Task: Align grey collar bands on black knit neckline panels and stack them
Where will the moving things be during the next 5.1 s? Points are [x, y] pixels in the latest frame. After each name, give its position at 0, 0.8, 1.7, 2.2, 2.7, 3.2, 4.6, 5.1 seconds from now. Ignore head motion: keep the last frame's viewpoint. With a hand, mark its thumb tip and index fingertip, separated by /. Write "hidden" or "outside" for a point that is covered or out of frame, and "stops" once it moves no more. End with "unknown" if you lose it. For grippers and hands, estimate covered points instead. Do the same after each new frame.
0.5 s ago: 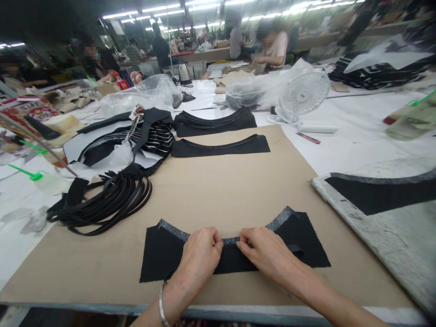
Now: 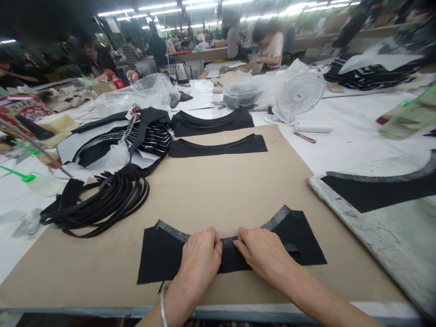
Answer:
narrow black fabric strip: [228, 246] [233, 245] [237, 246] [237, 247] [238, 247] [241, 243] [245, 241] [245, 241]
left hand: [216, 243]/[218, 249] [226, 261]/[239, 249] [222, 261]/[240, 246] [224, 260]/[242, 247] [247, 254]/[260, 237] [251, 250]/[263, 235] [251, 248]/[266, 234] [252, 246]/[265, 234]
right hand: [239, 240]/[244, 247] [241, 240]/[246, 241] [269, 233]/[271, 238] [266, 233]/[270, 230] [280, 225]/[285, 221] [287, 219]/[287, 219] [290, 218]/[294, 220] [290, 214]/[293, 217]

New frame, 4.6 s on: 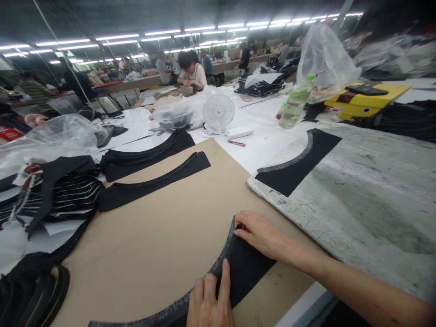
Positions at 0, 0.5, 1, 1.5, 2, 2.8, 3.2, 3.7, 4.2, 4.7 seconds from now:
narrow black fabric strip: [204, 286] [205, 285] [205, 285] [205, 286] [199, 296] outside outside [188, 321] [191, 319] [191, 316]
left hand: [215, 288]/[224, 262] [215, 285]/[224, 262] [215, 283]/[224, 261] [214, 286]/[224, 262] [216, 288]/[225, 261] outside outside outside outside outside/[139, 319]
right hand: [240, 232]/[242, 234] [239, 226]/[241, 229] [240, 225]/[242, 229] [238, 224]/[241, 225] [245, 235]/[232, 235] [251, 293]/[224, 287] outside outside outside/[192, 323] outside

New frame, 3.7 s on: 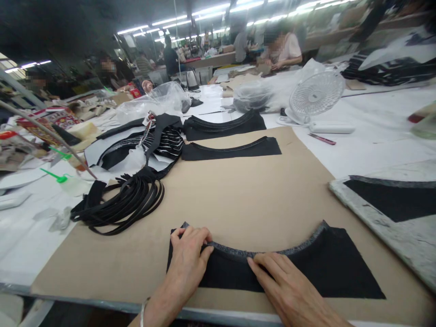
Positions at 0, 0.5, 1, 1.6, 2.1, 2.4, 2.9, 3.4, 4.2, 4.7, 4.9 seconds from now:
left hand: [205, 247]/[211, 246] [205, 248]/[210, 244] [205, 246]/[208, 237] [189, 237]/[192, 231] [189, 238]/[191, 229] [189, 237]/[190, 228] [184, 232]/[186, 226] [183, 233]/[185, 225] [181, 242]/[194, 237] [187, 241]/[198, 226] [187, 240]/[195, 234]
right hand: [272, 278]/[248, 264] [270, 280]/[249, 263] [242, 276]/[221, 260] [231, 270]/[219, 258] [231, 271]/[220, 260] [217, 262]/[201, 249] [212, 257]/[203, 253] [212, 258]/[201, 249] [212, 256]/[200, 247] [202, 249]/[197, 239] [200, 247]/[198, 236]

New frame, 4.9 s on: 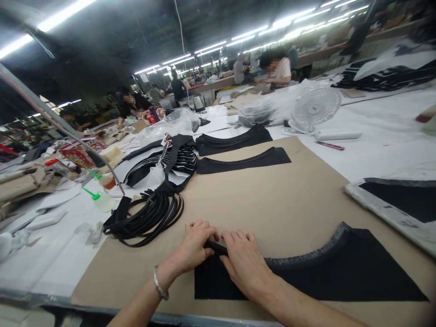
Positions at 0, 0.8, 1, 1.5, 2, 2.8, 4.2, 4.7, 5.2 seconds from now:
left hand: [211, 249]/[218, 242] [210, 244]/[219, 245] [207, 245]/[219, 244] [205, 245]/[219, 245] [201, 254]/[216, 253] [202, 257]/[218, 252] [206, 261]/[217, 252] stops
right hand: [225, 255]/[221, 244] [230, 254]/[222, 255] [233, 257]/[221, 254] [233, 257]/[219, 250] [230, 257]/[223, 251] [229, 253]/[226, 252] [222, 247]/[222, 250] [224, 237]/[225, 242] [217, 244]/[216, 247]

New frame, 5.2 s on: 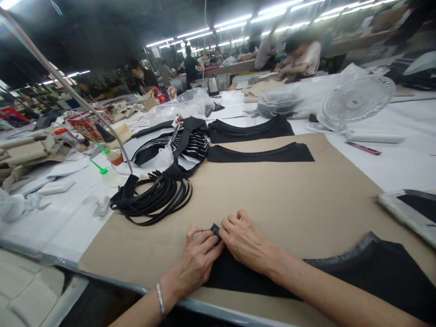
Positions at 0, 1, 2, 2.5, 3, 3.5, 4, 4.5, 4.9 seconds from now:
narrow black fabric strip: [283, 266] [283, 265] [284, 266] [283, 267] [285, 266] [283, 266] [286, 267] [282, 249] [321, 263]
black neckline panel with grey edge: [293, 279] [293, 279] [293, 279] [293, 279] [293, 279] [293, 279] [293, 279] [294, 273] [306, 270]
right hand: [227, 236]/[226, 239] [233, 224]/[234, 229] [235, 238]/[236, 243] [236, 235]/[238, 236] [229, 240]/[228, 243] [223, 234]/[222, 239] [231, 229]/[228, 233] [332, 218]/[330, 225] outside

